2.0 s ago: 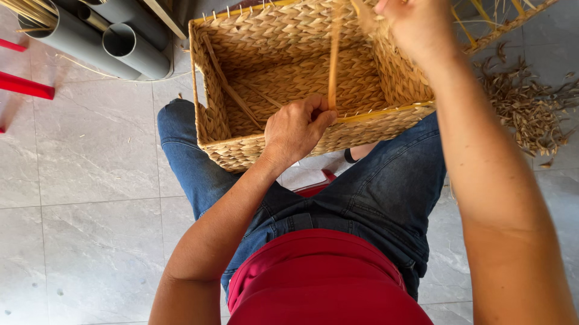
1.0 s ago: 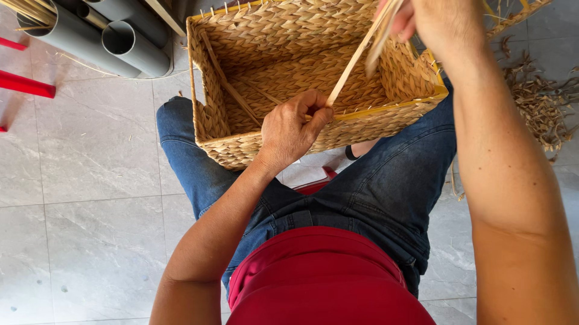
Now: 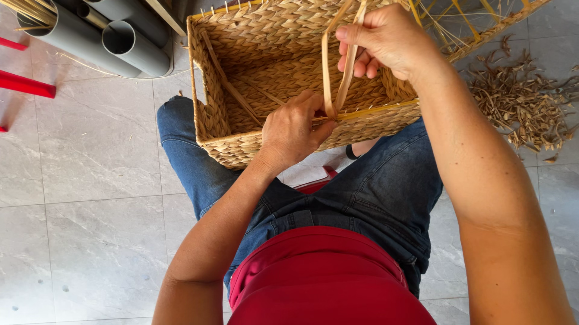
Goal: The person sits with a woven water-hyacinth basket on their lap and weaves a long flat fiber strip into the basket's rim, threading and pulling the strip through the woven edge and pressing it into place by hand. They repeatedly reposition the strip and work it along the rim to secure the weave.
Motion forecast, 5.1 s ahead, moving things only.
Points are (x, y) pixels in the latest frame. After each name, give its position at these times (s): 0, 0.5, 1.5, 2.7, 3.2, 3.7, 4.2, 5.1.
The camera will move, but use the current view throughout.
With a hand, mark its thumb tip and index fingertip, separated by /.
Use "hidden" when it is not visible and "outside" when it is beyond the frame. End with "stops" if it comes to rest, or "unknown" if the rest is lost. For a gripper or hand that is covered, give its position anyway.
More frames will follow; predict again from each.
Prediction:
long flat fiber strip: (346, 13) (332, 23) (330, 29) (327, 60) (411, 184) (458, 127) (498, 169) (494, 158)
left hand: (333, 126)/(327, 116) (332, 121)/(325, 115) (333, 123)/(324, 114) (330, 112)/(320, 114) (332, 112)/(322, 116) (336, 131)/(334, 117) (402, 180)/(407, 163) (383, 188)/(385, 183)
right hand: (342, 31)/(343, 47) (331, 43)/(332, 59) (328, 93)/(326, 92) (337, 128)/(343, 125) (360, 163)/(361, 140) (568, 133)/(538, 132) (526, 167)/(487, 161) (546, 163)/(570, 163)

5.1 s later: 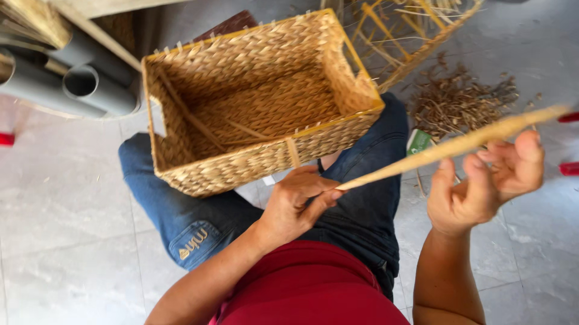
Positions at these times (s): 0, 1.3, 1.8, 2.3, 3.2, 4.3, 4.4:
long flat fiber strip: (425, 158) (297, 102) (290, 119) (289, 94) (411, 146) (322, 54) (328, 58)
left hand: (339, 196)/(341, 191) (289, 137)/(286, 129) (288, 136)/(289, 127) (292, 134)/(285, 133) (295, 135)/(284, 134) (301, 143)/(298, 132) (306, 144)/(299, 134)
right hand: (468, 157)/(482, 154) (290, 88)/(289, 103) (287, 113)/(296, 124) (302, 151)/(305, 147) (403, 150)/(389, 151) unknown

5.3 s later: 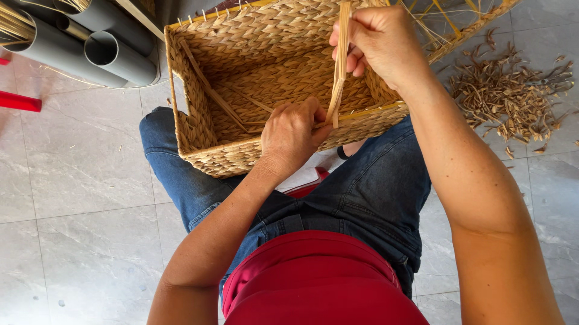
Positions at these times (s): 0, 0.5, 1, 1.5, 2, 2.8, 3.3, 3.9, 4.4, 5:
long flat fiber strip: (343, 45) (342, 47) (327, 67) (446, 203) (445, 145) (343, 41) (353, 36) (346, 44) (333, 74) (339, 125)
left hand: (330, 128)/(318, 120) (328, 129)/(316, 119) (322, 119)/(313, 118) (328, 114)/(316, 121) (325, 115)/(317, 112) (329, 127)/(325, 117) (333, 125)/(325, 118) (329, 126)/(317, 115) (334, 122)/(323, 112) (331, 116)/(318, 114)
right hand: (341, 19)/(334, 36) (341, 23)/(333, 40) (352, 90)/(350, 73) (556, 262)/(529, 249) (405, 137)/(395, 135) unknown

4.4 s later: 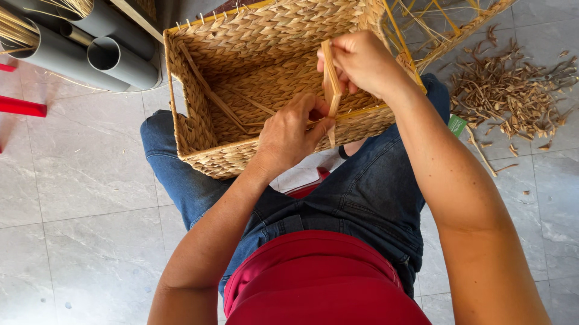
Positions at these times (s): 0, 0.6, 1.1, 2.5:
long flat fiber strip: (331, 74) (337, 125) (400, 181) (338, 27)
left hand: (332, 122)/(322, 112) (329, 116)/(317, 114) (332, 112)/(318, 115) (336, 117)/(338, 112)
right hand: (330, 46)/(323, 61) (365, 146)/(373, 141) (357, 156)/(349, 140) outside

